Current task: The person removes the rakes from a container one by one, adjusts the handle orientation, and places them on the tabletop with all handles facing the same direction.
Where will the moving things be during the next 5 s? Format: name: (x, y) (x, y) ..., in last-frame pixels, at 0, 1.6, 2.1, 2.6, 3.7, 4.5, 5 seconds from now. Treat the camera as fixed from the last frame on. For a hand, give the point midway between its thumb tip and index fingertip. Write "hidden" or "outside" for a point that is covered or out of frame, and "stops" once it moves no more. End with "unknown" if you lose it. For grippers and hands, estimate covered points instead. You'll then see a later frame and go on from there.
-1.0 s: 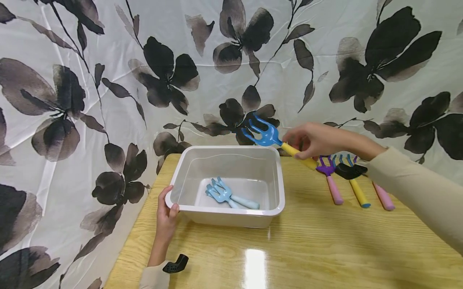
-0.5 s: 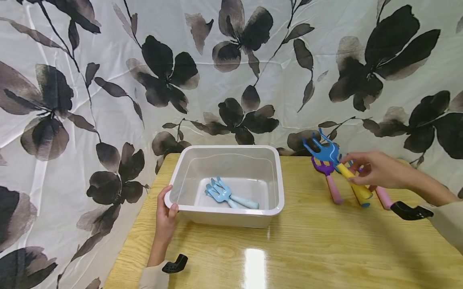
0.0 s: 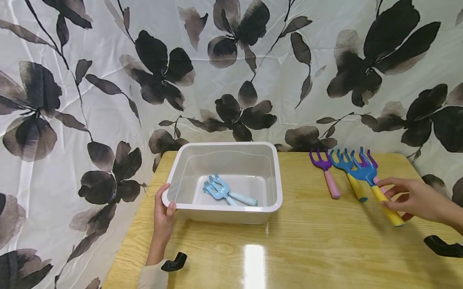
blue rake with yellow handle: (375, 188) hidden (403, 239) (403, 239) (403, 239) hidden hidden

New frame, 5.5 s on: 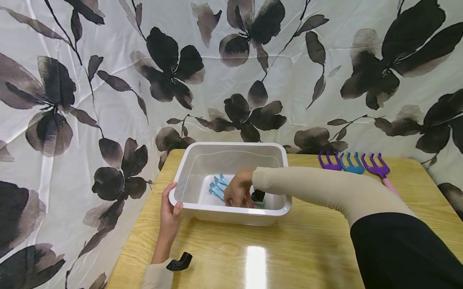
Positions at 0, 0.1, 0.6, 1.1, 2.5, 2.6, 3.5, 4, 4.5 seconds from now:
light blue toy rake: (234, 192) (234, 192) (233, 193) (236, 190) (236, 174) (235, 170) (301, 147) (347, 165) (378, 196)
right hand: (239, 212) (239, 214) (242, 211) (248, 191) (244, 175) (244, 171) (311, 152) (358, 171) (386, 203)

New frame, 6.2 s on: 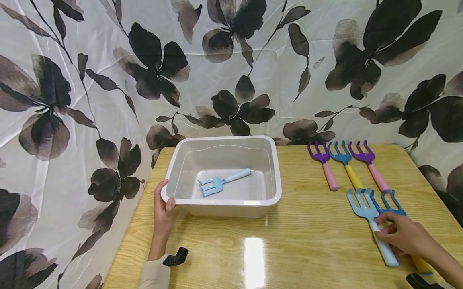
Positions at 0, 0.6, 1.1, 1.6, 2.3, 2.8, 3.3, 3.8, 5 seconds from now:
right hand: (379, 231) (379, 230) (373, 196) (346, 153) (288, 132) (248, 144) (229, 160) (227, 173) (240, 177)

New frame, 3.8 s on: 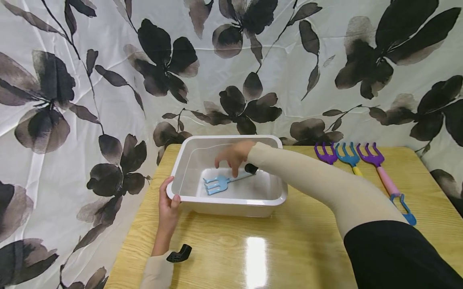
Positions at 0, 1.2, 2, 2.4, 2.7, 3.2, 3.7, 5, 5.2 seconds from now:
light blue toy rake: (230, 180) (228, 180) (226, 176) (222, 169) (222, 162) (243, 148) (280, 141) (356, 192) (358, 202)
right hand: (231, 173) (244, 178) (240, 175) (236, 169) (236, 162) (258, 152) (294, 147) (364, 204) (365, 215)

